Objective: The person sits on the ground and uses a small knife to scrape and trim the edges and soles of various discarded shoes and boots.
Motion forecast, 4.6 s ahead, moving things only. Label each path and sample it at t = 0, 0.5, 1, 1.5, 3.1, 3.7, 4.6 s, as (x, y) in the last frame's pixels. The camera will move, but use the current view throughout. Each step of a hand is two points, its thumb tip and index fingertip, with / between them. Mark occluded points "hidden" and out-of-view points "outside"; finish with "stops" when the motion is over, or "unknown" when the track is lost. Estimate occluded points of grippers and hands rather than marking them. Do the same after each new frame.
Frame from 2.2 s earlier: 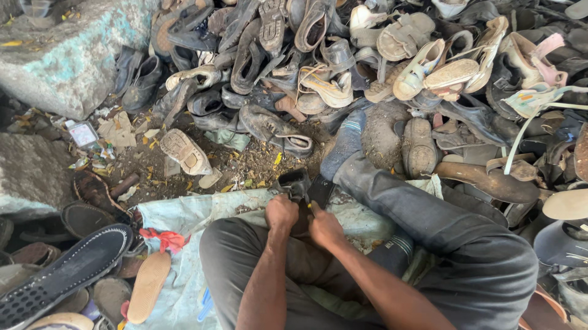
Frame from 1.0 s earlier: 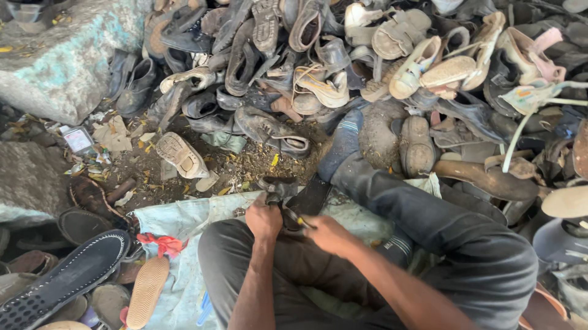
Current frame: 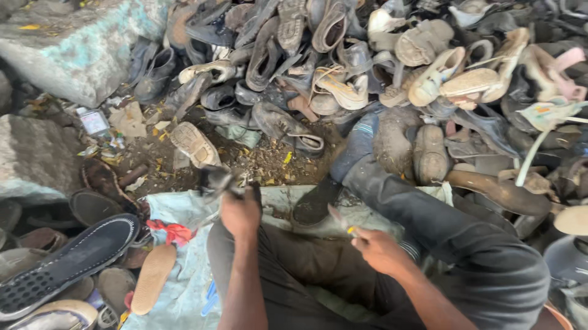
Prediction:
small knife with yellow band: (345, 225) (325, 214) (344, 207) (334, 214) (407, 156) (383, 180) (353, 213)
black leather shoe upper: (221, 182) (297, 188) (277, 192) hidden hidden hidden hidden
dusty brown flat shoe: (430, 155) (430, 155) (430, 155) (430, 155) (425, 149) (371, 156) (296, 190)
left hand: (247, 188)/(234, 194) (311, 219)/(295, 197) (263, 210)/(262, 209) (453, 220)/(459, 199) (256, 208)/(255, 196) (298, 192)/(306, 193) (331, 208)/(320, 187)
right hand: (352, 243)/(349, 231) (334, 231)/(330, 219) (350, 226)/(345, 214) (339, 230)/(339, 223) (407, 178)/(428, 175) (388, 191)/(394, 188) (356, 237)/(365, 226)

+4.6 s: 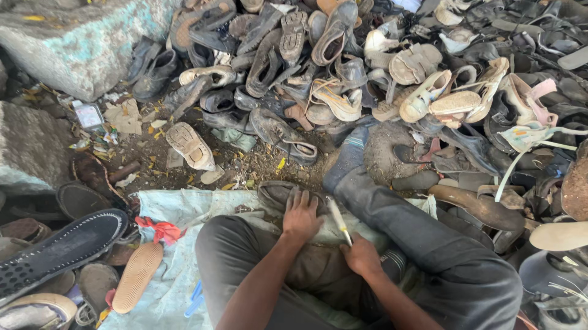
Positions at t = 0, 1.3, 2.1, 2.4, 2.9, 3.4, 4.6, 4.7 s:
dusty brown flat shoe: (287, 196) (301, 195) (306, 197) (308, 192) (286, 198) (299, 205) (313, 208) (312, 211)
left hand: (320, 216)/(310, 195) (300, 197)/(307, 198) (309, 198)/(293, 189) (312, 195)/(300, 178) (256, 176)/(264, 170) (276, 185)/(274, 190) (320, 217)/(309, 191) (321, 224)/(311, 198)
right hand: (342, 246)/(352, 236) (311, 198)/(305, 189) (323, 193)/(314, 190) (321, 194)/(315, 188) (314, 223)/(319, 199) (326, 214)/(322, 205) (328, 199)/(320, 201) (330, 199)/(321, 204)

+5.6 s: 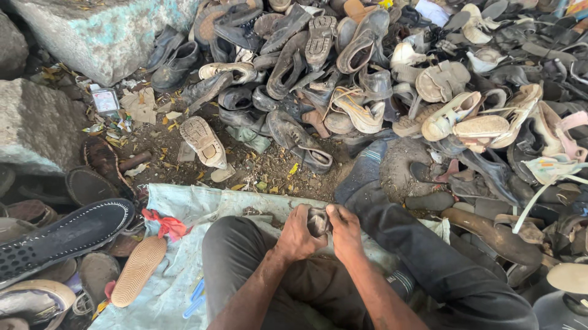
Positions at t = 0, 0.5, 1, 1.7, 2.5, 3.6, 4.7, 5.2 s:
small knife with yellow band: hidden hidden hidden (354, 244) (354, 244) hidden (340, 247) (342, 248)
dusty brown flat shoe: (317, 222) (317, 224) (310, 211) (299, 218) (290, 222) (297, 222) hidden hidden
dusty gray lace-up shoe: (299, 141) (299, 141) (299, 141) (299, 141) (299, 141) (299, 141) (293, 138) (291, 167)
left hand: (321, 233)/(313, 208) (321, 238)/(314, 214) (324, 215)/(300, 190) (282, 185)/(286, 196) (266, 178)/(263, 188) (275, 197)/(284, 199) (326, 163)/(314, 156) (280, 200)/(275, 192)
right hand: (330, 208)/(324, 212) (328, 204)/(323, 206) (323, 203)/(316, 206) (310, 219)/(308, 226) (298, 243)/(304, 258) (384, 207)/(352, 210) (346, 270)/(359, 250) (346, 260)/(351, 248)

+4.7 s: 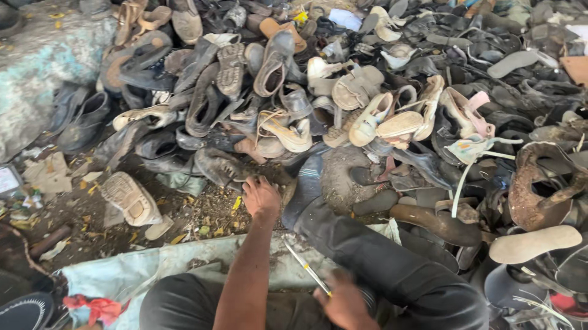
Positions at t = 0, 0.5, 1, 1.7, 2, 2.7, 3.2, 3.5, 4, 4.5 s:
small knife with yellow band: (308, 269) (312, 267) (316, 236) (301, 254) (290, 244) (292, 235) (268, 234) (262, 232) (270, 240) (273, 247)
dusty gray lace-up shoe: (230, 171) (233, 203) (257, 224) (263, 215) (252, 220) stops
left hand: (276, 185)/(262, 180) (236, 236)/(229, 229) (251, 241)/(243, 230) (262, 225)/(253, 215) (268, 226)/(262, 214) (255, 230)/(252, 226) (257, 243)/(256, 241) (258, 243)/(258, 242) (255, 245)/(255, 245) (256, 244)/(252, 243)
right hand: (318, 291)/(326, 267) (318, 279)/(320, 265) (331, 261)/(327, 257) (322, 282)/(314, 275) (304, 265)/(298, 264) (302, 253)/(301, 247) (289, 251)/(280, 232) (281, 247)/(273, 227) (286, 258)/(278, 236) (289, 265)/(282, 247)

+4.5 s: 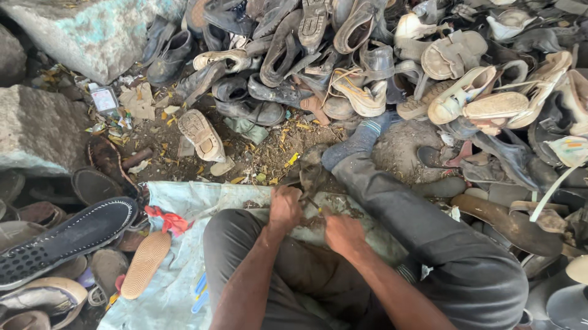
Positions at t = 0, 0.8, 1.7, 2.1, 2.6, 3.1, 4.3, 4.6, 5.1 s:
small knife with yellow band: (317, 208) (318, 209) (313, 225) (328, 223) (338, 242) (338, 248) (347, 250) (354, 245) (343, 231)
dusty gray lace-up shoe: (308, 174) (307, 175) (309, 176) (319, 180) (322, 182) (328, 184) (329, 189) (325, 198) (319, 192)
left hand: (301, 201)/(299, 199) (303, 201)/(297, 199) (310, 205)/(306, 198) (328, 205)/(321, 202) (344, 203)/(340, 201) (345, 195)/(345, 193) (321, 226)/(329, 220) (311, 247)/(315, 244) (322, 229)/(316, 216)
right hand: (330, 228)/(326, 210) (325, 221)/(321, 219) (313, 233)/(311, 238) (328, 232)/(325, 239) (334, 250)/(336, 247) (336, 255)/(337, 250) (341, 263)/(339, 266) (358, 265)/(356, 262) (348, 250)/(346, 255)

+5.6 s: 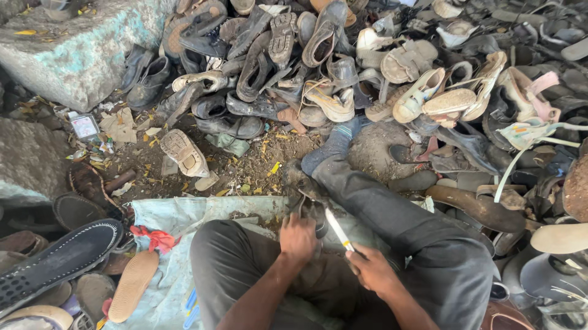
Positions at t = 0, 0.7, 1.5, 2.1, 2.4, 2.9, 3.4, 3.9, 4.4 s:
small knife with yellow band: (340, 233) (332, 238) (334, 241) (336, 243) (343, 244) (336, 241) (346, 238) (330, 218) (319, 225)
dusty gray lace-up shoe: (307, 198) (301, 207) (306, 211) (308, 210) (299, 191) (290, 209) stops
dark brown insole: hidden (295, 235) (553, 177) (543, 216) stops
left hand: (313, 232)/(310, 225) (295, 251)/(298, 236) (456, 213)/(514, 195) (296, 226)/(300, 223) (319, 218)/(322, 210) (327, 202)/(327, 197) (326, 196)/(324, 193) (324, 195)/(314, 201) (319, 195)/(313, 200)
right hand: (348, 252)/(343, 251) (337, 255)/(339, 264) (330, 249)/(333, 252) (335, 252)/(338, 247) (342, 255)/(347, 251) (338, 256)/(342, 247) (346, 253)/(349, 248) (330, 225)/(331, 218) (319, 234)/(321, 235)

